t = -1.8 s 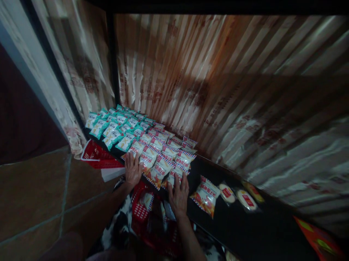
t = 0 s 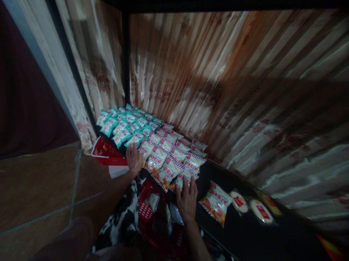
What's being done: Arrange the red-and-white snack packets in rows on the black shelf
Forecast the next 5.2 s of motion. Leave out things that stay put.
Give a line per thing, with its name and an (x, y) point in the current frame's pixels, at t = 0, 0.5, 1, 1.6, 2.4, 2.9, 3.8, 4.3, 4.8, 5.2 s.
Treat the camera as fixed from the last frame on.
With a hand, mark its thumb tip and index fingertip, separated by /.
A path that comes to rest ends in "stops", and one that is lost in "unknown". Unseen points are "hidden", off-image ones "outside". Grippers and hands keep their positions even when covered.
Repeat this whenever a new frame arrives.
left hand: (141, 152)/(137, 143) (142, 145)/(143, 139) (141, 150)/(139, 141) (149, 165)/(148, 154) (168, 190)/(175, 179) (169, 188)/(174, 177) (167, 192)/(173, 180) (165, 199)/(167, 185) (166, 197)/(166, 182) (167, 195)/(167, 181)
right hand: (177, 186)/(183, 176) (177, 187)/(184, 176) (177, 186)/(183, 176) (178, 186)/(183, 176) (178, 186)/(183, 177) (179, 187)/(184, 177) (185, 195)/(193, 186) (181, 200)/(184, 188) stops

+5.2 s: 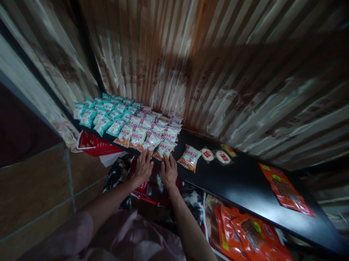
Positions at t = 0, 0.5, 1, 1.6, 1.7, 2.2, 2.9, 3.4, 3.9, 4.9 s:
left hand: (152, 162)/(150, 152) (151, 161)/(151, 150) (153, 159)/(153, 149) (152, 159)/(154, 151) (152, 159)/(154, 151) (150, 160)/(154, 152) (150, 158)/(152, 149) (149, 156)/(151, 147) (143, 154)/(144, 145) (130, 147)/(128, 139)
right hand: (164, 163)/(164, 154) (165, 162)/(165, 154) (165, 163)/(165, 155) (167, 160)/(166, 153) (168, 159)/(167, 154) (170, 159)/(168, 154) (169, 160)/(167, 155) (168, 160)/(168, 156) (166, 158)/(168, 155) (168, 165)/(169, 160)

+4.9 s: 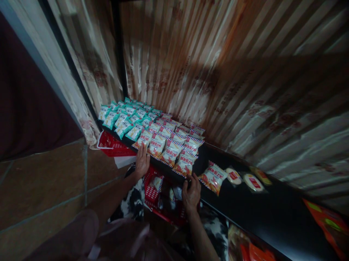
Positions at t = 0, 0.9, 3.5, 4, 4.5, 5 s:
red-and-white snack packet: hidden (158, 184) (166, 193) (166, 199) (169, 199) (174, 196)
left hand: (148, 155)/(146, 146) (153, 194)/(157, 189) (161, 193)/(163, 187) (165, 198)/(165, 190) (173, 194)/(169, 191) (174, 185)/(171, 186)
right hand: (187, 181)/(187, 175) (185, 194)/(180, 188) unknown

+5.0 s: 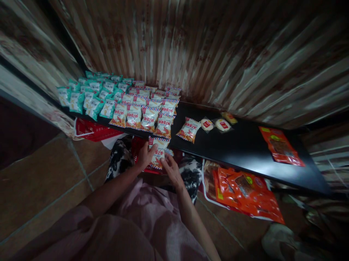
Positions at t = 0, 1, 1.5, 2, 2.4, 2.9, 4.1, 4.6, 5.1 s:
red-and-white snack packet: (158, 154) (163, 152) (161, 157) (157, 155) (154, 157) (154, 159) (153, 164) stops
left hand: (156, 145)/(154, 147) (156, 142)/(158, 145) (154, 149)/(154, 157) unknown
right hand: (162, 159)/(162, 153) (166, 163)/(169, 155) (165, 168)/(166, 158) (164, 168)/(161, 157) (161, 171)/(155, 160) (158, 173)/(152, 163) (159, 161)/(158, 159) (164, 159)/(161, 159) (165, 158)/(165, 158)

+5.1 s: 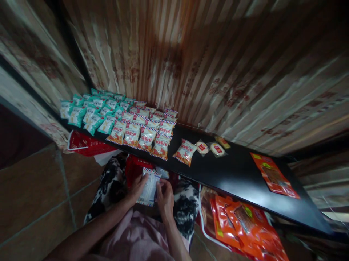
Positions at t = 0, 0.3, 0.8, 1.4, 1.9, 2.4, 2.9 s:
red-and-white snack packet: (148, 187) (148, 185) (153, 189) (163, 189) (158, 184) (164, 181) (171, 174)
left hand: (149, 175)/(151, 178) (150, 176)/(150, 176) (152, 179)/(153, 176) (161, 181)/(157, 176) (160, 180)/(156, 176) (162, 178)/(160, 173) (170, 170)/(168, 167)
right hand: (159, 182)/(159, 182) (158, 185)/(156, 182) (163, 185)/(159, 181) (164, 186)/(163, 179) (165, 185)/(164, 177) (167, 183)/(165, 178) (175, 179)/(171, 174)

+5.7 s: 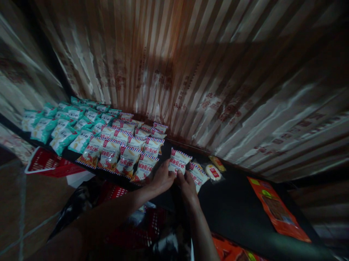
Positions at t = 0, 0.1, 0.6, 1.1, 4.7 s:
red-and-white snack packet: (178, 164) (177, 162) (175, 155) (176, 150) (169, 145)
left hand: (172, 172)/(170, 159) (173, 171)/(170, 158) (172, 160)/(167, 152) (172, 156)/(168, 151) unknown
right hand: (179, 169)/(177, 170) (179, 168)/(178, 169) (177, 161)/(179, 159) (177, 155)/(179, 154) (173, 157)/(175, 151)

